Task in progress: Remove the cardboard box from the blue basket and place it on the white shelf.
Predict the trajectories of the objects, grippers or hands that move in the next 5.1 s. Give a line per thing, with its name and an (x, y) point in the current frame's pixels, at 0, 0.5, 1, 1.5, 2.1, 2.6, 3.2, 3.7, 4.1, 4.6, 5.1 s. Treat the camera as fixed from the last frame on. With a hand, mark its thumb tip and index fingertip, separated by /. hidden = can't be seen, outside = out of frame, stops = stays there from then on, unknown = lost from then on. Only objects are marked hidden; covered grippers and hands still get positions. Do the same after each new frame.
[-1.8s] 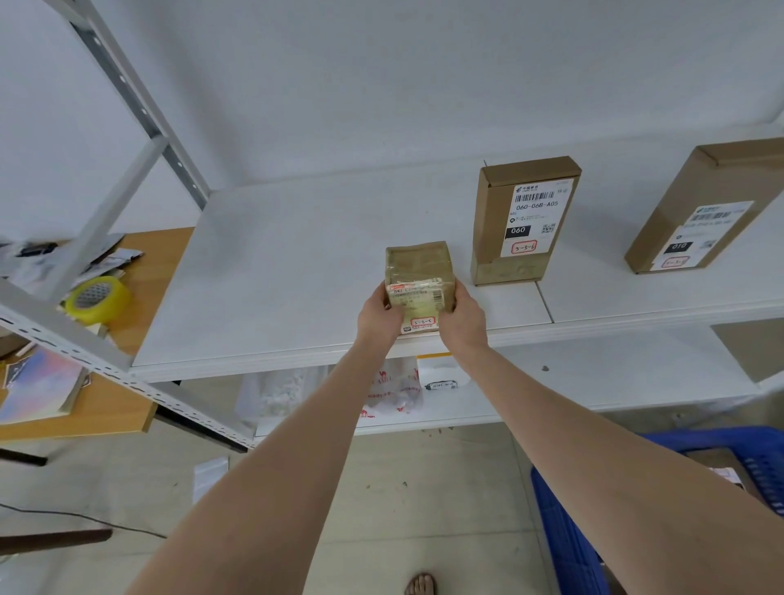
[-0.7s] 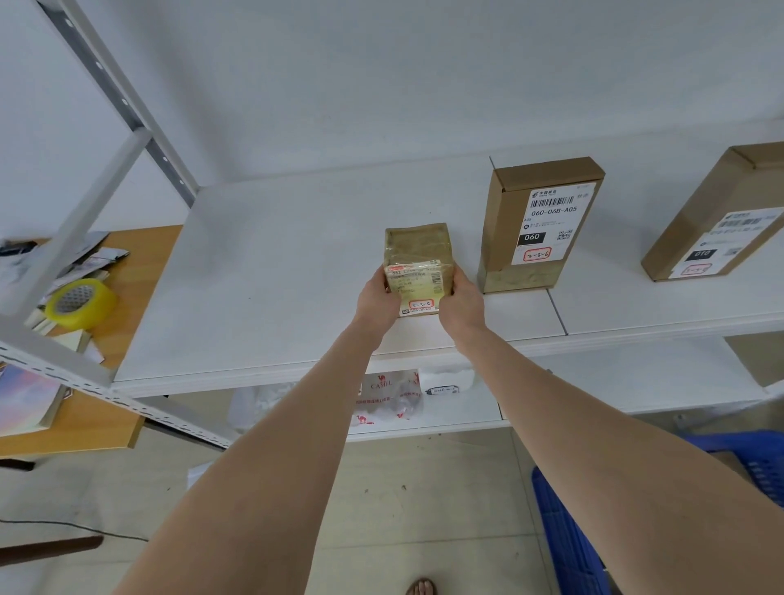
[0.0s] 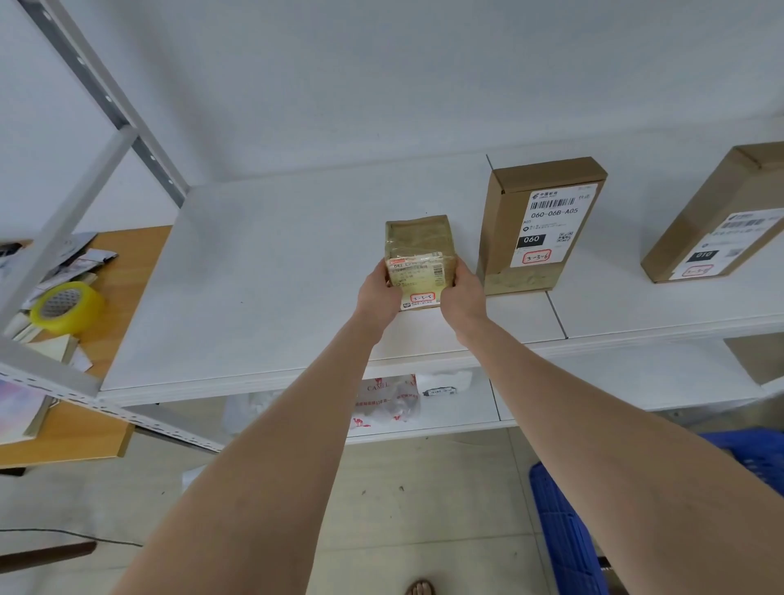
flat cardboard box with white 010 label: hidden hidden hidden hidden hidden (684, 576) (684, 576) (684, 576) (678, 576) (663, 570) (728, 528)
left hand: (396, 291)/(410, 265) (402, 290)/(415, 267) (402, 292)/(416, 267) (410, 296)/(415, 267) (452, 333)/(450, 315) (780, 467)/(744, 435) outside/(781, 461) outside (732, 578)/(698, 559) (699, 570)/(671, 553) outside/(759, 505)
right hand: (454, 290)/(438, 257) (461, 294)/(449, 257) (460, 297)/(454, 252) (461, 303)/(464, 255) (545, 334)/(563, 295) outside outside outside (756, 553)/(740, 530) (724, 548)/(713, 534) outside

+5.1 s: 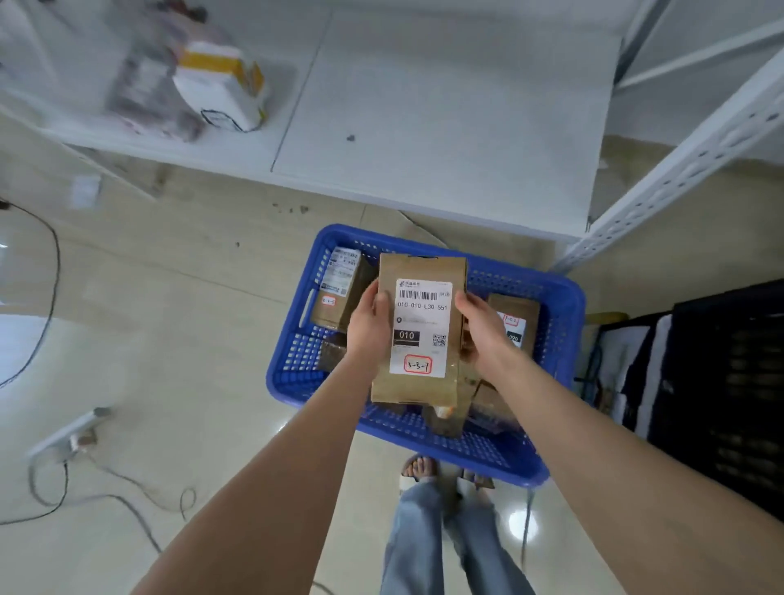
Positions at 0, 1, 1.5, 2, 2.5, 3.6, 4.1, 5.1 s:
flat cardboard box with white 010 label: (419, 330) (436, 194) (409, 182) (266, 153) (32, 99) outside outside outside
left hand: (379, 291)/(381, 278) (343, 214)/(361, 180) (266, 222)/(309, 165) outside/(78, 168) outside outside outside outside
right hand: (448, 288)/(451, 293) (565, 168)/(534, 156) (531, 141)/(516, 117) (284, 102)/(323, 80) outside/(15, 27) outside outside outside

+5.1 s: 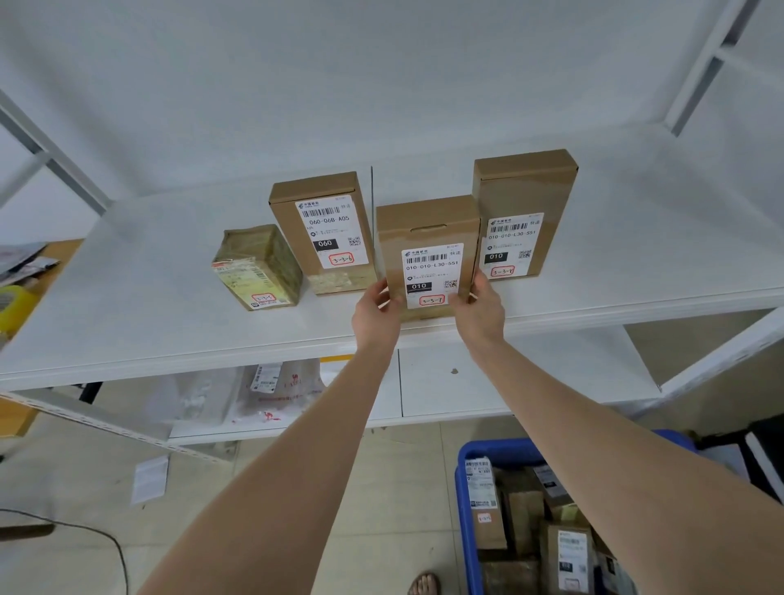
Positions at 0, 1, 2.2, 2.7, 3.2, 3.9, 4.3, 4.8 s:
flat cardboard box with white 010 label: (429, 259) (427, 256) (421, 239) (422, 230) (421, 229) (418, 236) stops
left hand: (397, 296)/(390, 281) (385, 327)/(390, 302) (387, 314)/(394, 286) (387, 304)/(389, 276) (384, 305)/(397, 284) (407, 320)/(407, 299) (554, 382)/(554, 360) (666, 511)/(649, 483)
right hand: (451, 293)/(464, 264) (465, 328)/(468, 292) (452, 309)/(464, 270) (448, 299)/(460, 267) (450, 295)/(459, 267) (476, 320)/(494, 286) (596, 397)/(605, 353) (722, 515)/(725, 472)

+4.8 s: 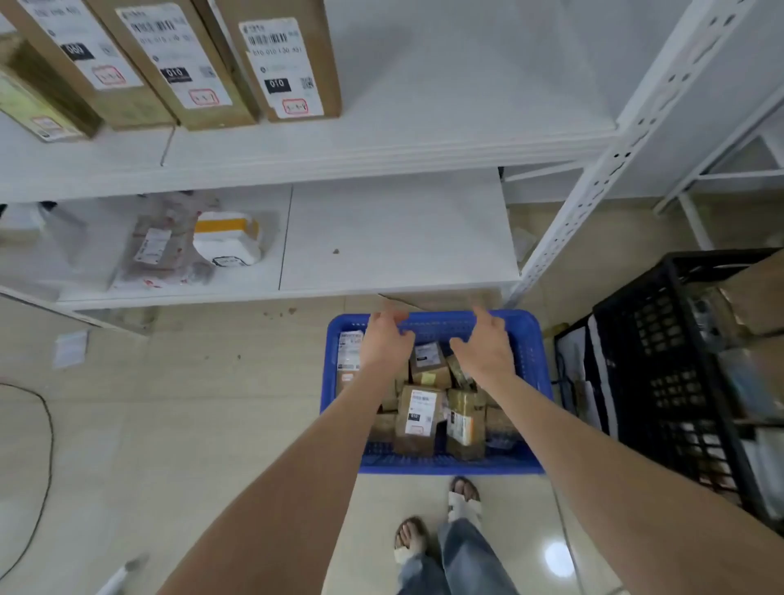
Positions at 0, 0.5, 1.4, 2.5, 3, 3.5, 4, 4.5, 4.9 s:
taped cardboard box with orange-edged label: (466, 424) (466, 424) (467, 416) (503, 268) (526, 287) (480, 237) (465, 238) (277, 270) (98, 279)
left hand: (404, 330)/(404, 312) (458, 385)/(453, 375) (456, 399)/(457, 397) (475, 268)/(455, 267) (488, 222)/(468, 234) (418, 225)/(402, 250) (390, 241)/(366, 236) (171, 272)/(204, 281) outside/(19, 296)
right hand: (454, 336)/(476, 306) (485, 385)/(498, 362) (454, 381)/(473, 388) (546, 232)/(538, 244) (506, 210)/(488, 209) (520, 223)/(510, 239) (501, 203)/(497, 207) (353, 233)/(344, 234) (198, 242)/(189, 246)

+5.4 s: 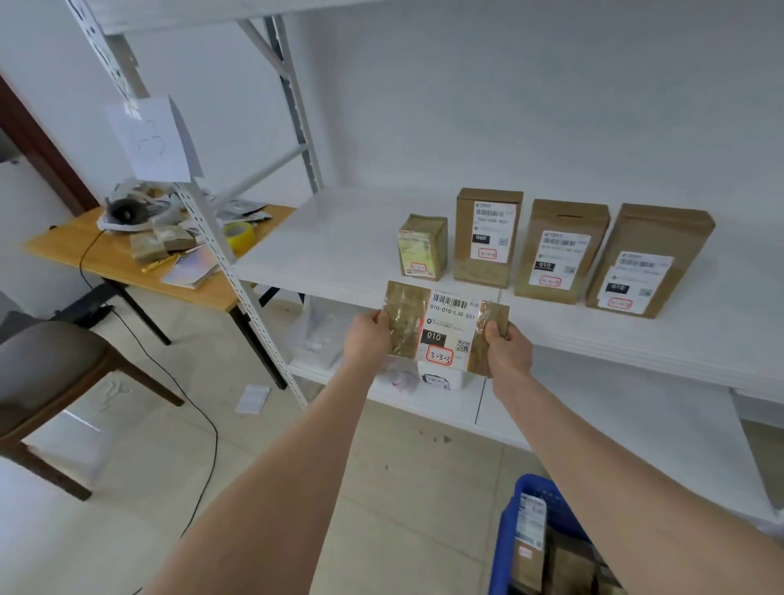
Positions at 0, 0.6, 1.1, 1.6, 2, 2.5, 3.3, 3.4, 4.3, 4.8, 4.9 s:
taped cardboard box with orange-edged label: (445, 329) (386, 269) (339, 240) (322, 224) (330, 229) (341, 240) (337, 248) stops
left hand: (379, 317)/(389, 335) (344, 244)/(338, 257) (296, 210)/(296, 218) (277, 193)/(279, 206) (276, 201)/(285, 216) (290, 218)/(304, 222) (300, 229)/(304, 236) stops
right hand: (493, 323)/(485, 322) (428, 255)/(430, 256) (367, 232)/(374, 228) (351, 213)/(346, 208) (363, 222)/(361, 215) (374, 240)/(378, 235) (362, 262)/(367, 252) (361, 263)/(367, 253) (356, 258)/(367, 250) stops

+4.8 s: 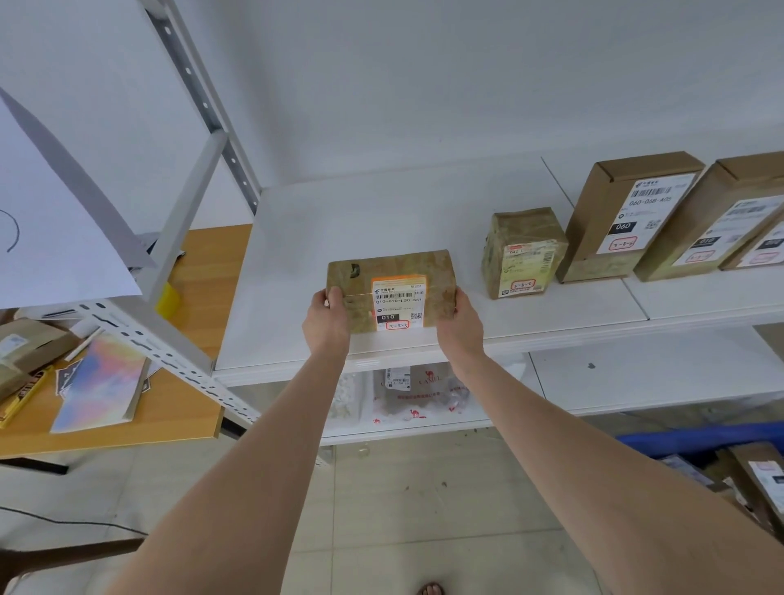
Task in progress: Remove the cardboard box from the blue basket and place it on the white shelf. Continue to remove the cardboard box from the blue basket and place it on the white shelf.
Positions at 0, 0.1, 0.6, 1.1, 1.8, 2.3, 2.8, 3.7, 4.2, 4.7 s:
taped cardboard box with orange-edged label: (391, 292) (393, 293) (399, 293) (398, 285) (394, 277) (396, 275) (395, 275) (395, 275) hidden hidden
left hand: (330, 291)/(335, 292) (332, 291)/(334, 293) (339, 291)/(352, 310) (338, 283)/(351, 307) (337, 274)/(350, 297) (337, 273)/(352, 291) (340, 263)/(317, 255) outside outside outside
right hand: (437, 309)/(441, 288) (443, 308)/(442, 291) (452, 299)/(451, 289) (451, 298)/(453, 281) (447, 293)/(452, 271) (441, 289)/(454, 270) (448, 300)/(484, 275) outside outside outside

